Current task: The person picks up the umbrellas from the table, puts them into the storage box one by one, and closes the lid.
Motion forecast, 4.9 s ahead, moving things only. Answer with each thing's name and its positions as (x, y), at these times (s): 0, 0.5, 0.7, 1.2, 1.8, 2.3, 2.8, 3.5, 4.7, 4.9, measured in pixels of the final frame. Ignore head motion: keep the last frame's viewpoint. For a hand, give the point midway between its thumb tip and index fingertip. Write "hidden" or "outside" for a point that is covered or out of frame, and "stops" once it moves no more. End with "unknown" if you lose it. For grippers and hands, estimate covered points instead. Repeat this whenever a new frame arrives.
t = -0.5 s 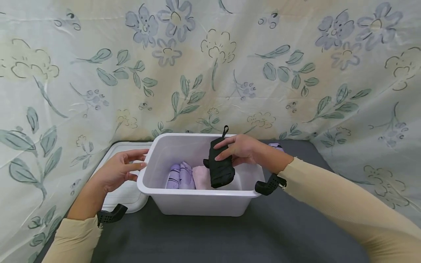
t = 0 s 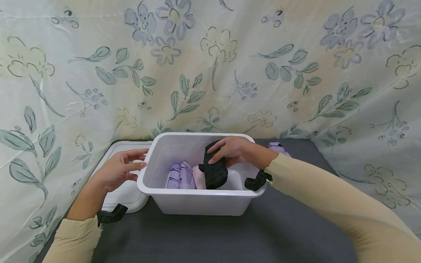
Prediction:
black folded umbrella: (214, 167) (211, 170) (211, 172) (210, 173) (208, 175) (210, 176) (213, 176) (219, 178) stops
right hand: (210, 158) (206, 165) (206, 166) (205, 167) (204, 170) (206, 172) (210, 169) (214, 160) (246, 138) (261, 131)

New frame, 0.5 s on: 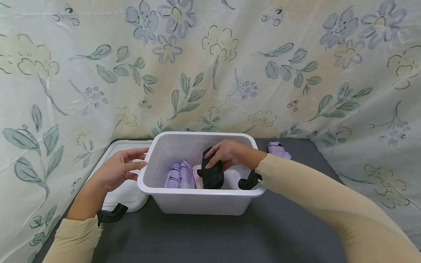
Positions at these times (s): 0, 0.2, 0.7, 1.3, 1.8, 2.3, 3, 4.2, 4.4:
black folded umbrella: (212, 169) (211, 171) (211, 172) (209, 175) (211, 175) (213, 175) (220, 177) stops
right hand: (207, 164) (206, 165) (205, 166) (204, 169) (206, 171) (210, 168) (215, 159) (246, 137) (262, 130)

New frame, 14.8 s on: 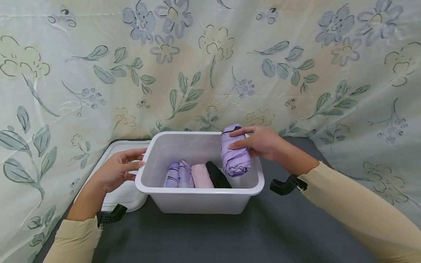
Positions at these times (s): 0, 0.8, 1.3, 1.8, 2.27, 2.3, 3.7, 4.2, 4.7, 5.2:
purple folded umbrella: (236, 151) (224, 157) (219, 161) (216, 166) (217, 168) (217, 168) (222, 170) (225, 172) (233, 175) (233, 175)
right hand: (231, 141) (219, 149) (214, 155) (211, 160) (213, 165) (213, 164) (219, 167) (224, 164) (226, 162) (234, 157)

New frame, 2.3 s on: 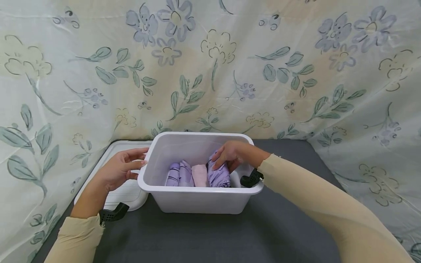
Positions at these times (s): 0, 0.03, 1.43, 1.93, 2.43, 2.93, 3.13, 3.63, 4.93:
purple folded umbrella: (219, 171) (219, 171) (224, 173) (226, 175) (235, 177) stops
left hand: (151, 157) (151, 157) (151, 157) (151, 158) (150, 159) (146, 157) (143, 156) (135, 161) (132, 167)
right hand: (214, 167) (214, 167) (220, 169) (225, 167) (228, 165) (236, 160) (240, 159) (249, 168) (251, 197)

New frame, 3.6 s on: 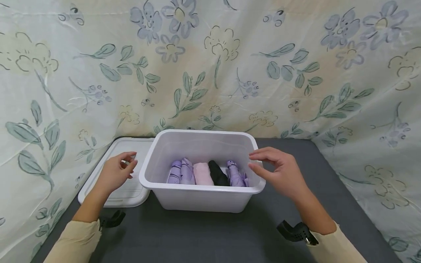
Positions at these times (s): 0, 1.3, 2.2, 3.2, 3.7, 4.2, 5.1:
white box lid with gray handle: (124, 171) (124, 171) (124, 171) (124, 171) (124, 171) (123, 166) (118, 158)
left hand: (137, 158) (135, 164) (130, 166) (130, 165) (130, 166) (128, 162) (121, 153)
right hand: (252, 164) (253, 193) (253, 193) (254, 195) (254, 195) (253, 194) (252, 191)

